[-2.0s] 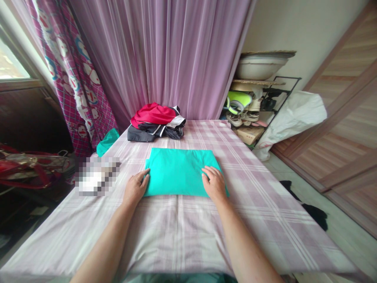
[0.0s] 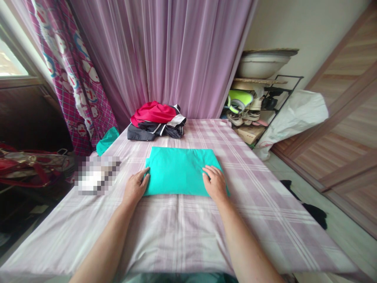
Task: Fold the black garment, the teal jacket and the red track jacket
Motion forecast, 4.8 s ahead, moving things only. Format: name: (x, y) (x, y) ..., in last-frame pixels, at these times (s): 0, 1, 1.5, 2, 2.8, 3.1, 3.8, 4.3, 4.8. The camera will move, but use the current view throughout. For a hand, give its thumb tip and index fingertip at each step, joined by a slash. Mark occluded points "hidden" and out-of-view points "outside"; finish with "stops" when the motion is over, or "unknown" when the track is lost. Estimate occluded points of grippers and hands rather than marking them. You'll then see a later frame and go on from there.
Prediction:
folded teal jacket: (182, 171) (182, 171) (182, 172) (182, 172) (209, 118) (209, 122) (210, 125) stops
left hand: (149, 175)/(150, 168) (147, 175)/(144, 171) (147, 175)/(146, 173) (149, 175)/(146, 171) (188, 110)/(186, 105) (189, 121)/(187, 116) (167, 148)/(168, 147) (153, 119)/(152, 116) (155, 127)/(154, 130)
right hand: (204, 173)/(201, 168) (219, 172)/(222, 176) (219, 172)/(221, 180) (215, 174)/(217, 174) (232, 109)/(234, 107) (229, 118)/(236, 116) (199, 151)/(197, 148) stops

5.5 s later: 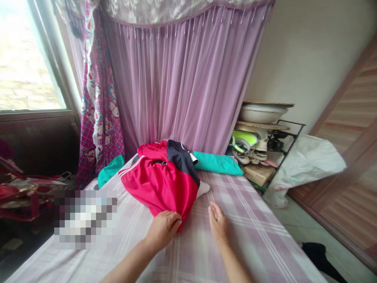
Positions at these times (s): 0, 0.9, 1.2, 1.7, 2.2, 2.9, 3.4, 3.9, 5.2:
red track jacket: (164, 185) (172, 199) (178, 201) (176, 203) (176, 207) (159, 227) (160, 226) (168, 234) (186, 207)
left hand: (179, 221)/(180, 226) (154, 194)/(157, 189) (161, 185)/(166, 175) (166, 178)/(170, 178) (146, 200)/(147, 204) (136, 232)/(139, 230) (152, 242)/(154, 246) (151, 196)/(153, 191) (157, 193)/(155, 187)
right hand: (210, 208)/(209, 202) (212, 206)/(208, 209) (211, 190)/(210, 184) unknown

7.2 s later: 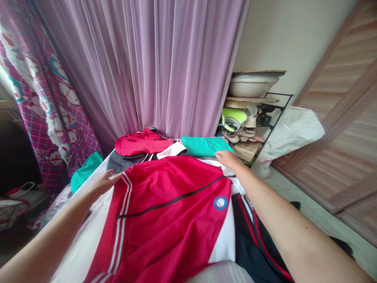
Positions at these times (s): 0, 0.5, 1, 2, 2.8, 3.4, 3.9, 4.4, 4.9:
red track jacket: (177, 209) (174, 211) (182, 191) (184, 190) (185, 205) (182, 210) (181, 213) (176, 204) (175, 199)
left hand: (123, 172)/(115, 171) (124, 173)/(119, 173) (127, 144)/(122, 138) (123, 209)/(117, 216) (113, 236)/(104, 243) (129, 182)/(123, 185) (136, 171)/(134, 175) (129, 180)/(124, 175) unknown
right hand: (217, 155)/(213, 156) (200, 169)/(201, 168) (205, 146)/(207, 136) (244, 206)/(245, 203) (272, 221)/(266, 214) (231, 171)/(229, 165) (224, 168)/(223, 170) (225, 173)/(223, 171) (237, 184)/(243, 184)

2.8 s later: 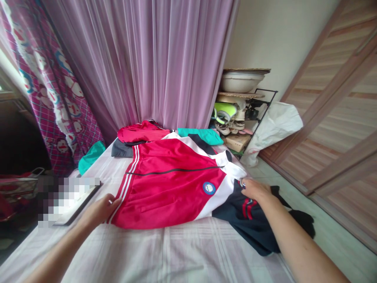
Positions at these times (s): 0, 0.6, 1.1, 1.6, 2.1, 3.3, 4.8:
red track jacket: (178, 182) (175, 186) (175, 189) (171, 181) (170, 179) (176, 177) (175, 185)
left hand: (121, 199)/(114, 205) (131, 163)/(126, 166) (137, 155)/(135, 158) (131, 162)/(126, 158) unknown
right hand: (244, 189)/(240, 186) (217, 155)/(216, 151) (212, 154)/(212, 156) (212, 157)/(211, 155) (221, 164)/(226, 165) (235, 185)/(239, 183) (215, 155)/(219, 149)

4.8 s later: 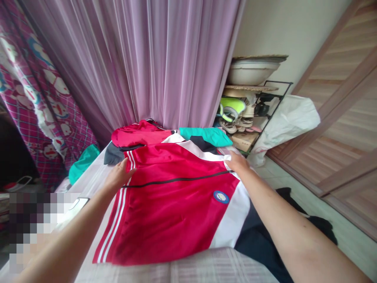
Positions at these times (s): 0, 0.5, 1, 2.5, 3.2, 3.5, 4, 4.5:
red track jacket: (180, 197) (179, 197) (178, 195) (181, 196) (176, 192) (171, 193) (174, 194) (174, 194)
left hand: (135, 168)/(128, 158) (128, 148)/(123, 147) (141, 169)/(130, 156) (112, 225)/(115, 220) (115, 232)/(112, 235) (100, 235)/(91, 252) (102, 230)/(102, 221) (135, 230)/(132, 208)
right hand: (226, 160)/(229, 152) (231, 154)/(230, 154) (213, 171)/(211, 162) (137, 164)/(132, 157) (135, 137)/(135, 136) (134, 144)/(133, 142) (138, 187)/(137, 174) (174, 196)/(175, 182)

